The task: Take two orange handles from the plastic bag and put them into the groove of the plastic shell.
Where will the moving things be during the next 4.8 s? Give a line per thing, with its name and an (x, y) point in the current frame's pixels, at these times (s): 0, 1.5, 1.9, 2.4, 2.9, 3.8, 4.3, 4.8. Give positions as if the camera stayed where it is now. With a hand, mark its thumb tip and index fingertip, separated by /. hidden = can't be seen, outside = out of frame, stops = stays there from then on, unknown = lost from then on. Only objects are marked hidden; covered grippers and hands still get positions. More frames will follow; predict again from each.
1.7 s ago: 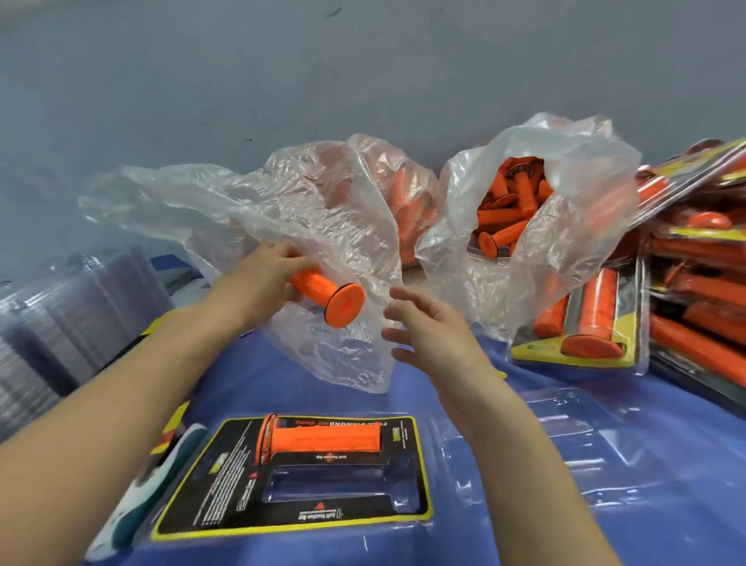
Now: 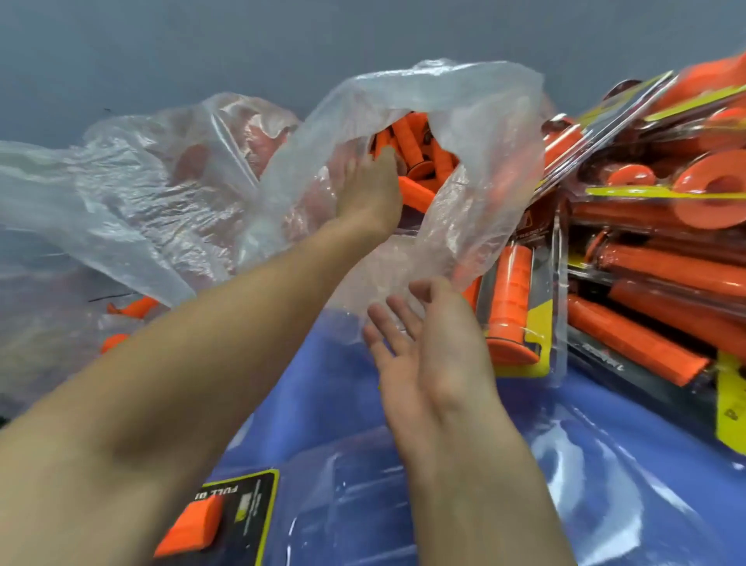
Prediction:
orange handle grip: (414, 194) outside outside outside outside outside outside outside
left hand: (380, 178)/(393, 170) outside outside outside outside outside outside outside
right hand: (413, 283)/(401, 279) outside (242, 425)/(205, 387) (279, 465)/(263, 419) (255, 463)/(259, 426) outside outside outside

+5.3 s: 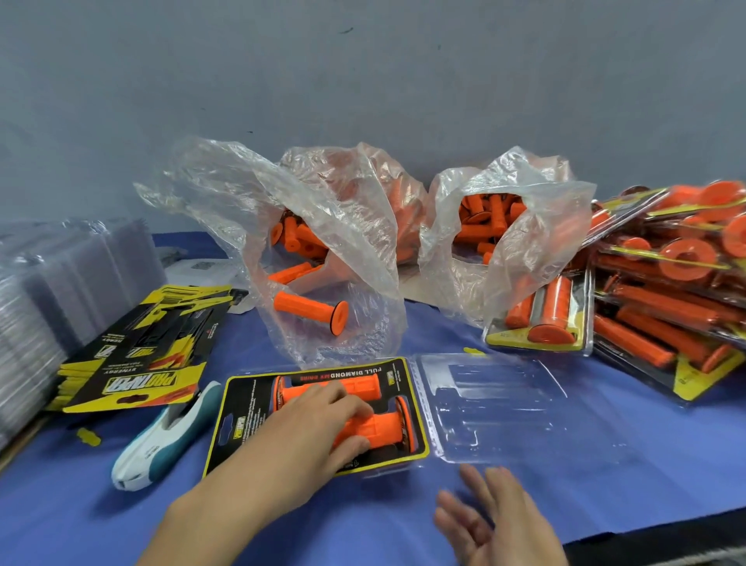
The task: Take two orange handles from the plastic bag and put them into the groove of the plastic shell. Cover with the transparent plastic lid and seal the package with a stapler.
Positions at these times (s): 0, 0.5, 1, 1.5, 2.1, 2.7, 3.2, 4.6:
orange handle grip: (368, 431) (360, 439) (343, 430) (347, 421) (376, 402) (393, 392) (402, 402) (378, 390)
orange handle grip: (330, 389) (330, 389) (328, 391) (325, 385) (346, 379) (366, 372) (386, 375) (341, 417)
clear plastic clamshell with black and yellow card: (321, 418) (317, 423) (310, 412) (311, 414) (332, 397) (361, 391) (386, 398) (380, 430)
left hand: (376, 433)/(381, 405) (373, 443)/(379, 414) (293, 431)/(316, 467) (362, 455)/(370, 444) (374, 415)/(367, 422) (322, 421)/(309, 433) (312, 435)/(308, 433) (355, 468)/(341, 493)
right hand: (485, 464)/(489, 446) (418, 441)/(425, 431) (372, 471)/(382, 455) (393, 452)/(396, 456) (424, 417)/(435, 416) (437, 410)/(437, 404) (410, 426)/(414, 431) (456, 431)/(418, 423)

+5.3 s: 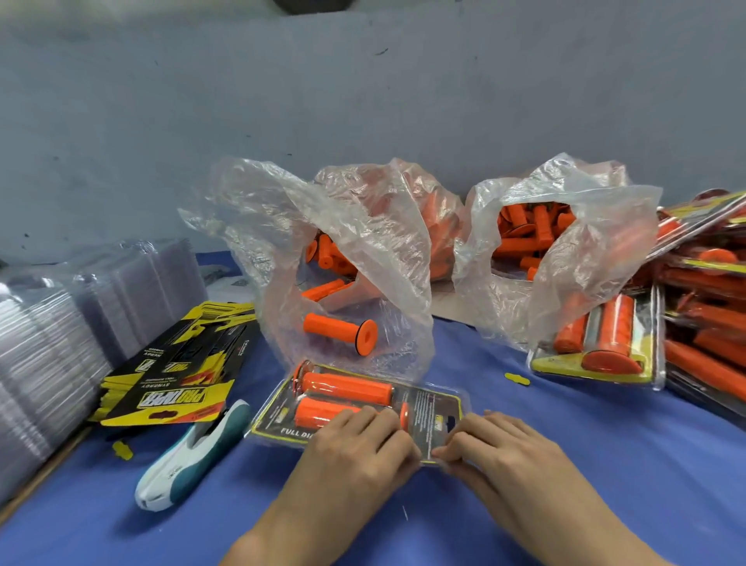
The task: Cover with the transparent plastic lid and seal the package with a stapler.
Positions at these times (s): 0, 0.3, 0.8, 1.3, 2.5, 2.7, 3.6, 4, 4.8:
orange handle grip: (345, 387) (348, 394) (369, 387) (370, 397) (369, 387) stops
orange handle grip: (340, 417) (356, 424) (392, 424) (392, 433) (392, 423) (388, 421) stops
clear plastic clamshell with black and yellow card: (359, 414) (368, 418) (397, 410) (409, 415) (413, 405) (410, 404) stops
teal and white stapler: (192, 457) (192, 457) (192, 457) (192, 457) (192, 457) (192, 457) (206, 448) (218, 504) (313, 518)
left hand: (414, 436)/(398, 454) (412, 444)/(396, 459) (379, 436)/(366, 450) (382, 445)/(366, 459) (311, 469)/(320, 447) (335, 457)/(339, 450) (239, 443)/(197, 435) (245, 446)/(272, 473) (347, 430)/(370, 482)
right hand: (445, 456)/(457, 467) (462, 457)/(465, 469) (466, 451)/(474, 454) (408, 445)/(422, 458) (416, 444)/(420, 450) (412, 444)/(414, 449) (409, 457)/(396, 449) (438, 469)/(386, 440) (430, 459)/(390, 442)

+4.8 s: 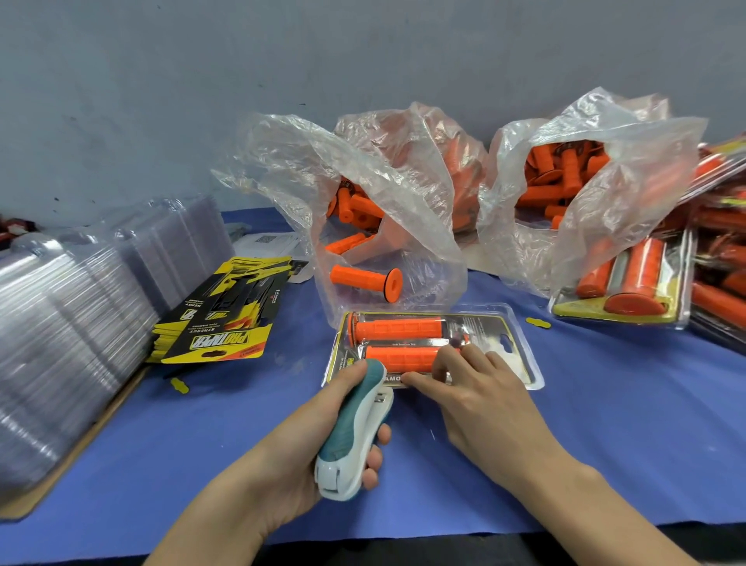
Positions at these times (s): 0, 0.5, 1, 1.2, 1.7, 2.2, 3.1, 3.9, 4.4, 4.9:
orange handle grip: (396, 329) (398, 330) (398, 330) (402, 329) (398, 332) (401, 338) (412, 357) (410, 358) (412, 359) (401, 351)
orange handle grip: (410, 358) (413, 359) (413, 360) (417, 358) (415, 362) (424, 369) (451, 387) (446, 385) (451, 377) (435, 376)
clear plastic clamshell with black and yellow card: (431, 345) (431, 347) (431, 347) (437, 346) (438, 348) (445, 354) (455, 373) (458, 374) (461, 370) (446, 365)
teal and white stapler: (354, 429) (363, 423) (365, 440) (305, 423) (228, 395) stops
left hand: (379, 362)/(399, 409) (377, 359)/(397, 401) (398, 380)/(390, 427) (333, 435)/(303, 424) (333, 343)/(334, 341) (349, 369)/(355, 387) (360, 342)/(356, 363) (363, 351)/(371, 357) (352, 371)/(353, 357) (340, 371)/(342, 359)
right hand: (453, 390)/(415, 377) (452, 390)/(414, 378) (442, 393)/(420, 383) (443, 387)/(428, 381) (445, 390)/(431, 385) (432, 399)/(414, 395) (399, 417)/(383, 417) (405, 416)/(390, 415) (408, 401)/(402, 404) (417, 411)/(411, 410)

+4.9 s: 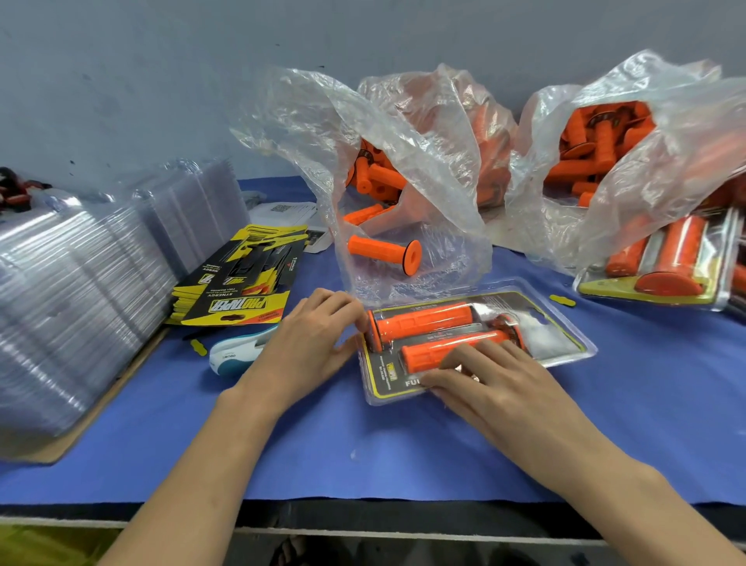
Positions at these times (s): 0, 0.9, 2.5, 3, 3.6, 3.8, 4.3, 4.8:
orange handle grip: (422, 322) (424, 315) (420, 308) stops
orange handle grip: (457, 349) (453, 341) (435, 332) (427, 339) (427, 341) (427, 341) (440, 340) (427, 335)
clear plastic clamshell with black and yellow card: (469, 338) (471, 329) (462, 328) (455, 332) (452, 333) (451, 334) (457, 333) (456, 328)
teal and white stapler: (251, 351) (251, 351) hidden (354, 394) (363, 400) (365, 403) (373, 411) (341, 413)
left hand: (358, 341)/(361, 328) (407, 370)/(400, 365) unknown
right hand: (439, 381)/(432, 380) (435, 373)/(417, 360) (426, 360)/(421, 362) (417, 372)/(412, 371) (416, 376)/(411, 376) (413, 374)/(412, 377) (414, 373)/(401, 358) (412, 372)/(402, 347)

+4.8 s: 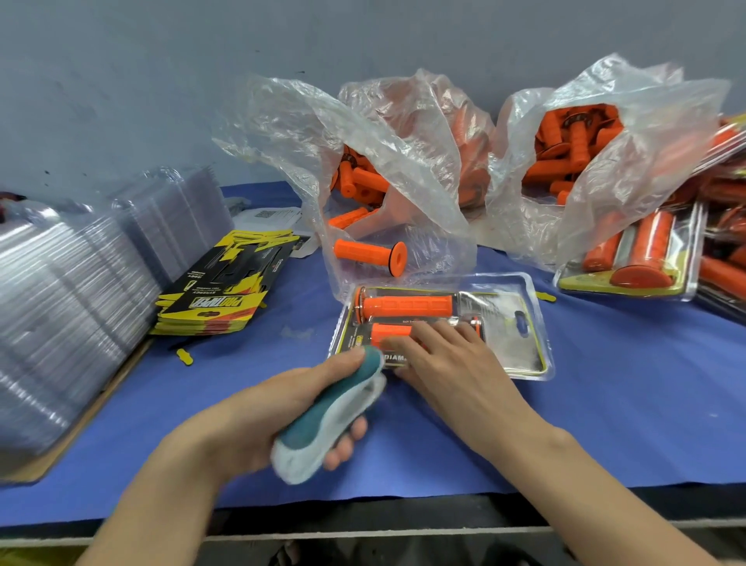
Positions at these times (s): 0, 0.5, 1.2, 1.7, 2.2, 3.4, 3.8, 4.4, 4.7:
orange handle grip: (404, 306) (400, 311) (446, 358) (452, 316) (446, 303) stops
orange handle grip: (414, 334) (415, 346) (394, 366) (431, 341) (461, 335) (481, 331) stops
clear plastic clamshell with black and yellow card: (442, 326) (438, 328) (419, 370) (434, 332) (436, 321) (446, 323) stops
teal and white stapler: (330, 413) (239, 344) (221, 373) (221, 373) (221, 373) (276, 369) (323, 387) (351, 379) (354, 383)
left hand: (369, 351)/(374, 409) (270, 339)/(221, 340) (371, 367)/(374, 366) (436, 373)/(460, 379) (346, 329)/(352, 342) (302, 324)/(303, 353) (354, 334)/(373, 372) (377, 331)/(397, 360) (380, 334)/(397, 368)
right hand: (400, 372)/(389, 347) (400, 384)/(373, 374) (497, 389)/(471, 403) (433, 417)/(435, 380) (489, 364)/(489, 363) (397, 346)/(387, 342) (399, 352)/(389, 350) (392, 354)/(388, 352) (398, 365)/(393, 342)

